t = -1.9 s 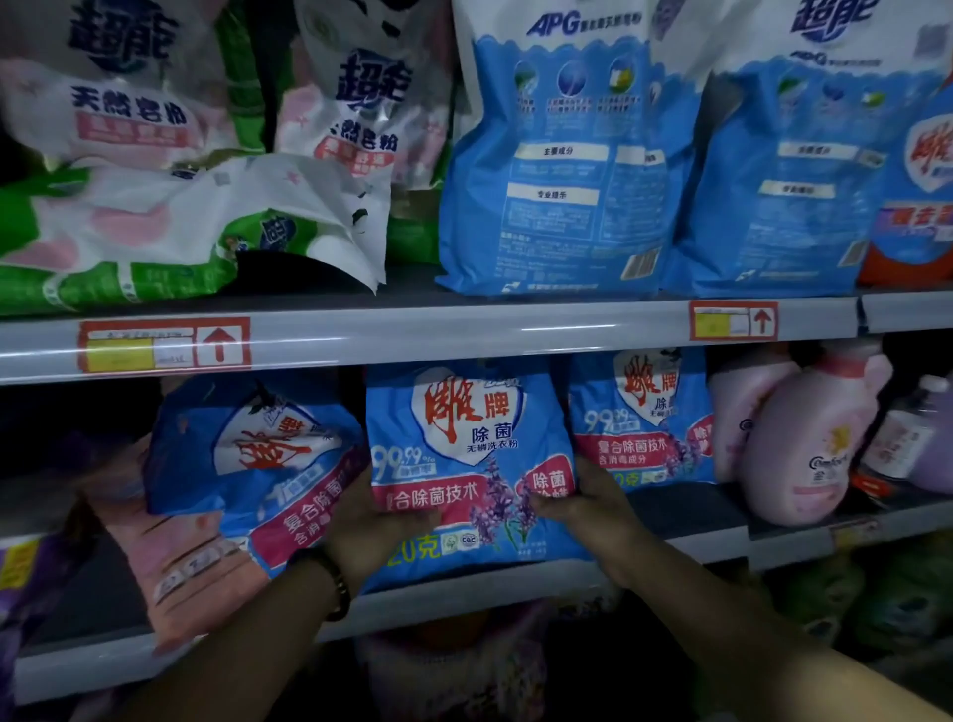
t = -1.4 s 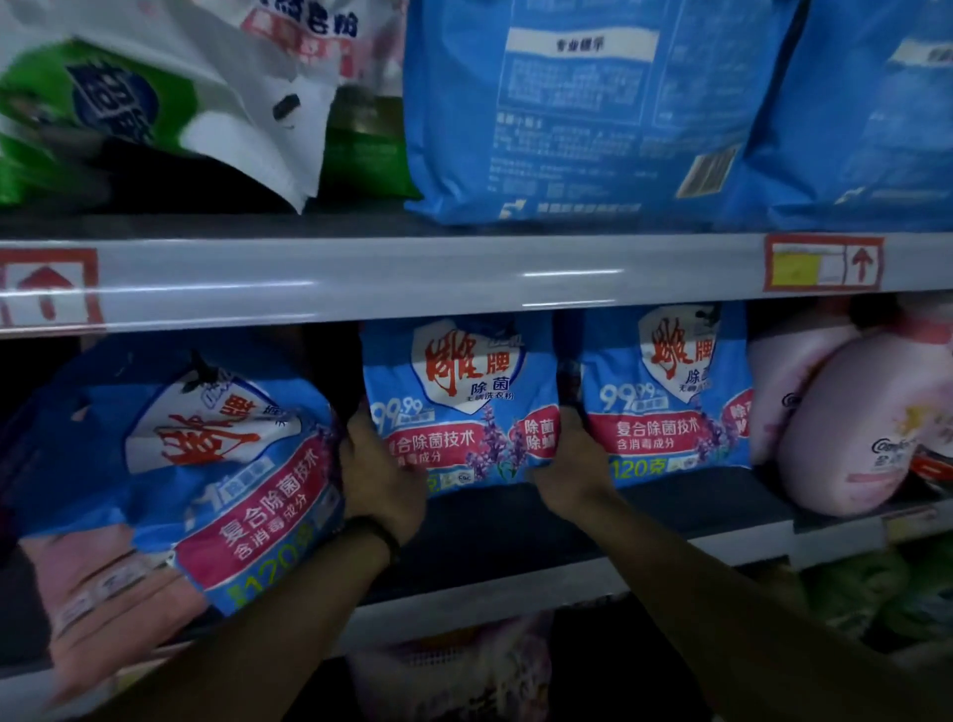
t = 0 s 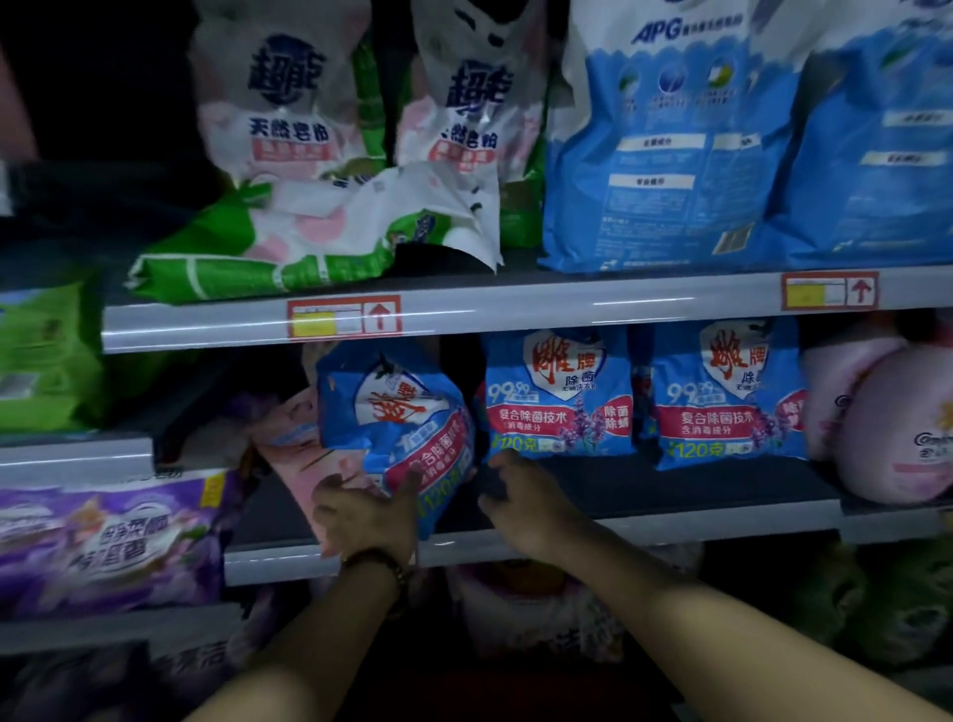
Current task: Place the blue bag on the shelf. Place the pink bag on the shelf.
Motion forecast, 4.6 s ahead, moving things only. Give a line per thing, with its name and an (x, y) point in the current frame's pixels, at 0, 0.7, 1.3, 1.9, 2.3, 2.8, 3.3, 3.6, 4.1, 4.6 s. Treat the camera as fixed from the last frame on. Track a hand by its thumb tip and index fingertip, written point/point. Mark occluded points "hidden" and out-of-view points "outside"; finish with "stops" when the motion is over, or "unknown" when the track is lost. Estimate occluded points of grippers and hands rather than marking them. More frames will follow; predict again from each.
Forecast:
blue detergent powder bag: (399, 429) (396, 437) (502, 558) (563, 469) (573, 408) (566, 413) (587, 405) stops
pink detergent bag: (298, 454) (298, 454) (298, 454) (298, 454) (298, 454) (298, 454) (298, 454) (341, 449) (331, 442) (323, 466)
left hand: (421, 475)/(347, 482) (354, 408)/(364, 405) (418, 490)/(443, 492) (544, 547)/(518, 491) (544, 463)/(517, 428) (560, 455)/(509, 430) (416, 526)/(423, 488) (349, 520)/(320, 493) (341, 480)/(340, 472) (352, 474)/(359, 465)
right hand: (481, 491)/(489, 460) (483, 502)/(500, 472) (624, 604)/(593, 549) (631, 486)/(628, 480) (630, 440)/(631, 421) (632, 438)/(646, 445) (478, 511)/(494, 513) (396, 540)/(416, 488) (373, 549)/(386, 485) (399, 456)/(408, 424)

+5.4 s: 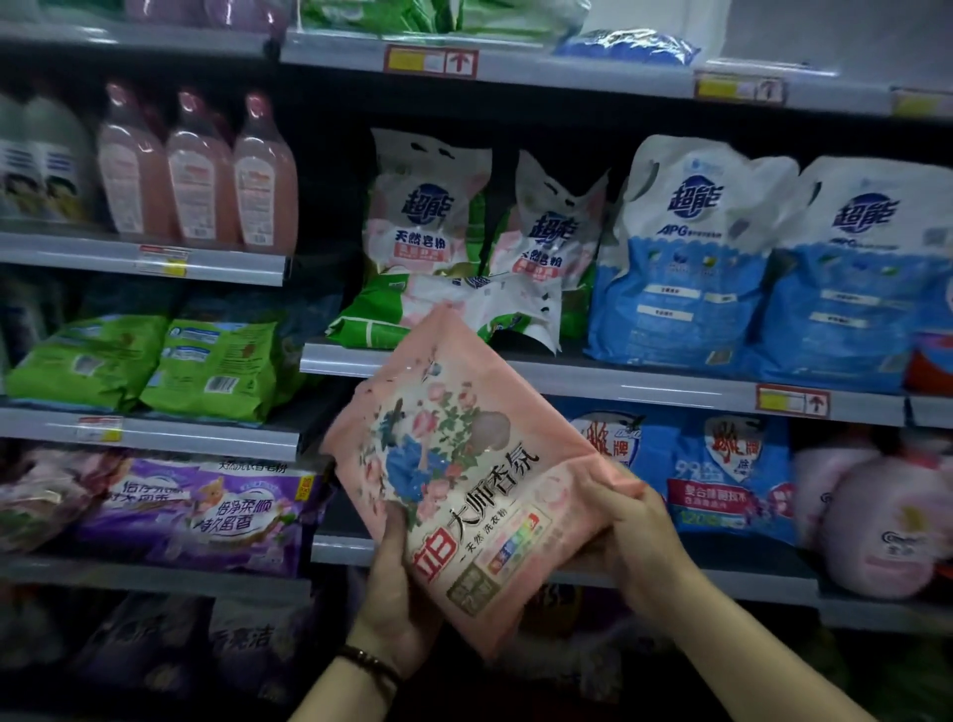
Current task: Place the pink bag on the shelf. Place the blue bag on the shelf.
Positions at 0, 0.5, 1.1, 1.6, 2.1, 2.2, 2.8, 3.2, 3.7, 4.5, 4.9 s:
pink detergent bag: (465, 476) (464, 486) (436, 496) (432, 441) (435, 426) (434, 425) (434, 423) (437, 417) (437, 417) hidden hidden
blue and white spouted pouch: (856, 275) (856, 275) (856, 275) (856, 275) (856, 275) (856, 275) (856, 275) (856, 275) (856, 275) (856, 275) (904, 206)
left hand: (400, 493)/(447, 503) (421, 494)/(397, 473) (408, 547)/(408, 514) (408, 480)/(399, 461) (405, 458)/(388, 452) (402, 467)/(385, 455) (392, 474)/(385, 471) (433, 502)/(430, 499) (542, 443)/(549, 433) (775, 315)/(807, 285) (816, 279)/(784, 260)
right hand: (574, 479)/(565, 471) (515, 557)/(509, 532) (501, 509)/(493, 510) (468, 492)/(474, 461) (464, 475)/(473, 472) (465, 476)/(474, 474) (473, 488)/(471, 477) (472, 507)/(475, 491) (587, 435)/(589, 421) (806, 327)/(816, 303) (828, 319)/(860, 284)

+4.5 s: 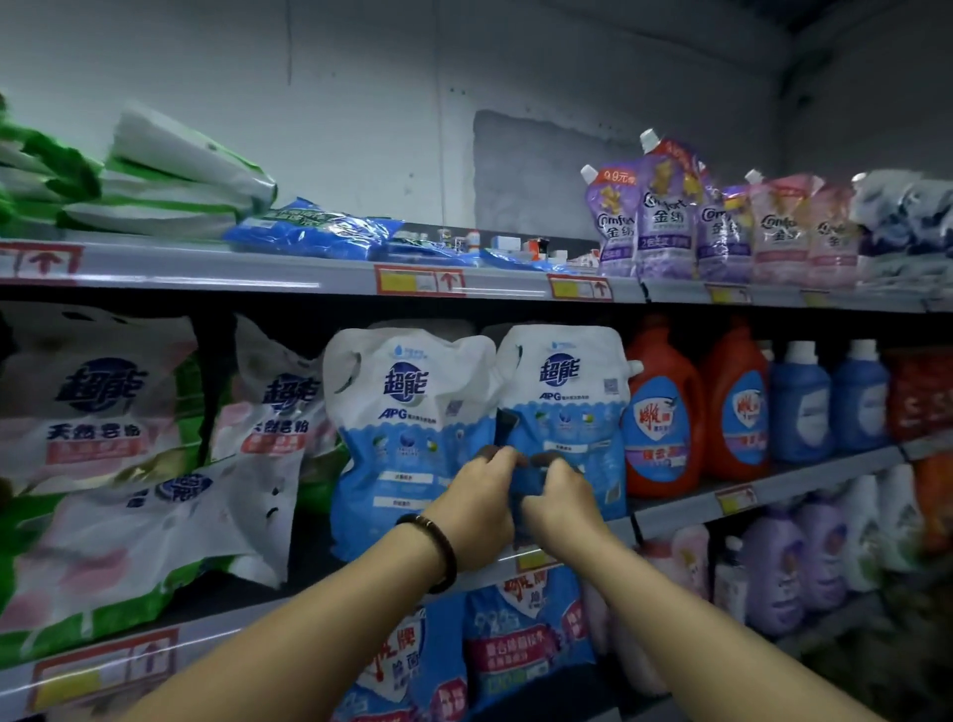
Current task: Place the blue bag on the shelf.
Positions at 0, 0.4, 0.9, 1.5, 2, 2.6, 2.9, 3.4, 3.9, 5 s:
blue and white spouted pouch: (563, 417) (557, 421) (583, 425) (634, 449) (674, 454) (641, 460) (624, 453) (574, 426) (563, 418) (573, 423)
left hand: (497, 503)/(520, 461) (534, 440)/(509, 416) (578, 418)/(552, 457) (709, 420)/(661, 450) (578, 486)/(579, 512) (623, 492)/(600, 472) (604, 470)/(589, 458) (553, 446)/(535, 422) (541, 439)/(525, 439) (443, 575)/(444, 516)
right hand: (529, 503)/(537, 466) (550, 480)/(568, 439) (564, 495)/(612, 444) (637, 497)/(671, 422) (787, 507)/(771, 467) (740, 583)/(724, 494) (679, 540)/(690, 480) (600, 469)/(603, 432) (549, 450)/(604, 414) (519, 477)/(531, 480)

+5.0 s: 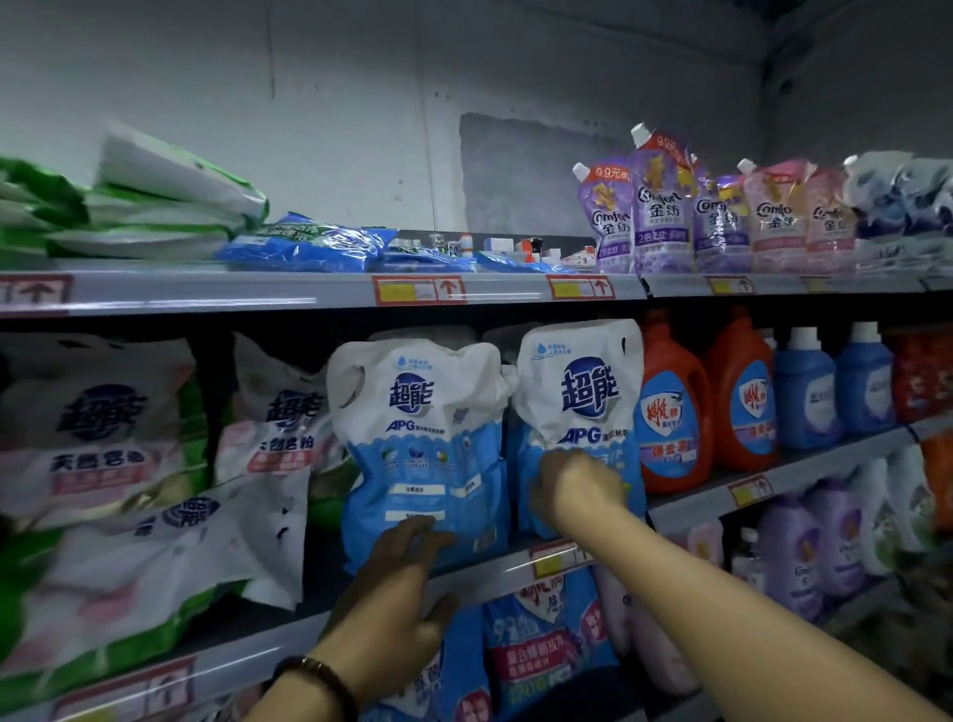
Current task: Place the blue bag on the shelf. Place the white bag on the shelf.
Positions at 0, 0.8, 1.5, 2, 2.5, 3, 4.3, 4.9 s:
blue and white spouted pouch: (421, 451) (414, 458) (422, 481) (430, 529) (390, 517) (407, 461) (443, 448) (461, 441)
left hand: (464, 585)/(460, 525) (455, 584)/(429, 514) (507, 586)/(398, 469) (483, 579)/(430, 508) (352, 693)/(363, 576) (400, 577)/(366, 519) (435, 531)/(399, 479) (165, 664)/(129, 585)
right hand: (532, 480)/(544, 483) (472, 447)/(493, 453) (408, 426)/(445, 447) (326, 497)/(371, 508) (486, 590)/(482, 548) (469, 516)/(486, 479) (428, 488)/(473, 450) (431, 487)/(476, 440)

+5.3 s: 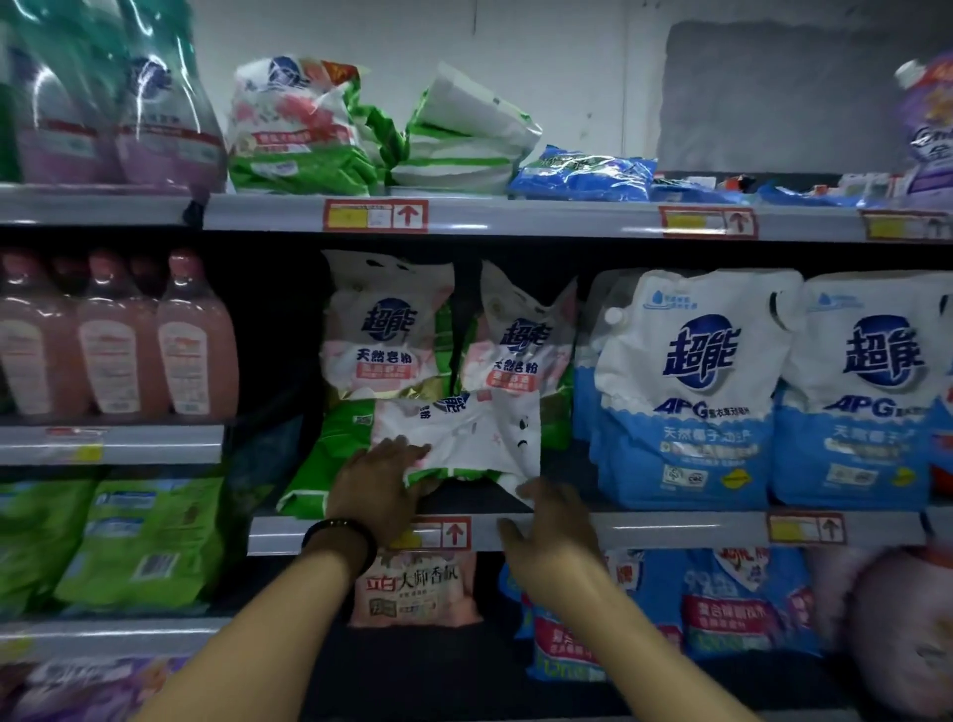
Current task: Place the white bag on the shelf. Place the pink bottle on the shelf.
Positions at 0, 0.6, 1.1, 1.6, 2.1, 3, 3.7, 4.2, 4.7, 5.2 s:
white and green soap powder bag: (424, 451) (466, 394) (468, 492) (437, 507) (423, 456) (392, 364) stops
left hand: (441, 476)/(426, 438) (378, 331)/(384, 369) (374, 417)/(401, 450) (391, 566)/(361, 536) (387, 561)/(360, 484) (364, 436)/(325, 387) (329, 486)/(325, 479) (206, 514)/(204, 482) (172, 457)/(167, 414) (207, 458)/(182, 384)
right hand: (503, 521)/(519, 494) (503, 438)/(525, 411) (554, 456)/(524, 472) (497, 469)/(495, 495) (467, 536)/(492, 495) (424, 424)/(452, 406) (406, 459)/(406, 450) (294, 491)/(296, 487) (229, 409)/(242, 398) (188, 387)/(216, 367)

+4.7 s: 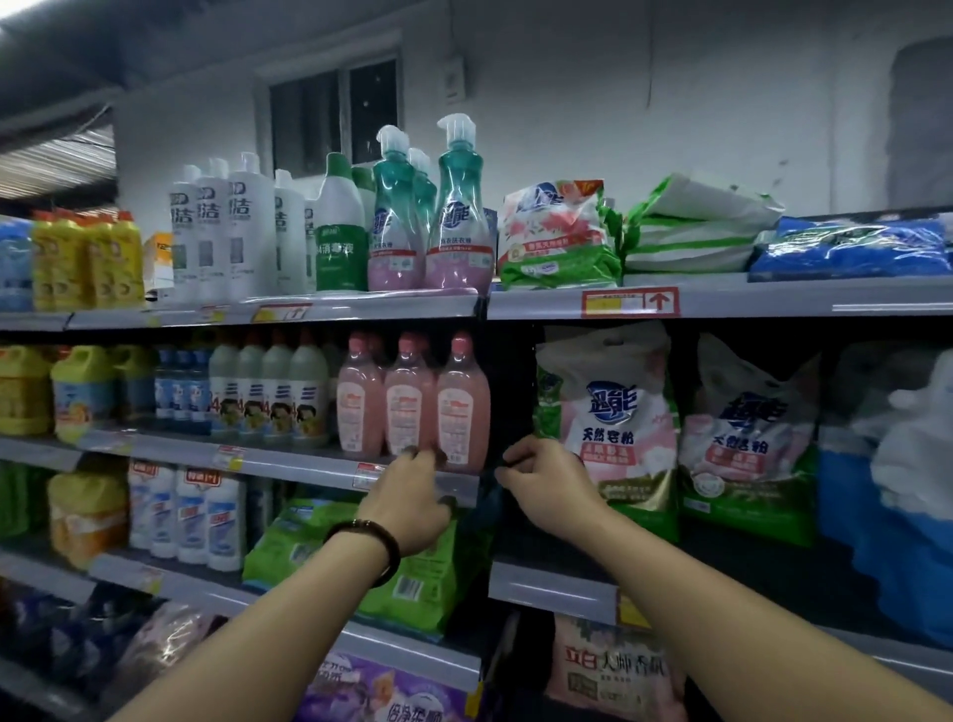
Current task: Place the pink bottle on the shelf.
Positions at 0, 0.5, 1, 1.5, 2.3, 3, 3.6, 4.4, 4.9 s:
left hand: (451, 499)/(445, 463) (465, 502)/(449, 437) (467, 482)/(454, 457) (466, 508)/(457, 479) (401, 447)/(411, 428) (426, 396)/(416, 371) (399, 392)/(443, 362) (373, 411)/(381, 372) (351, 402)/(333, 370)
right hand: (499, 465)/(505, 456) (454, 441)/(470, 425) (468, 435)/(480, 424) (464, 433)/(472, 424) (429, 427)/(493, 431) stops

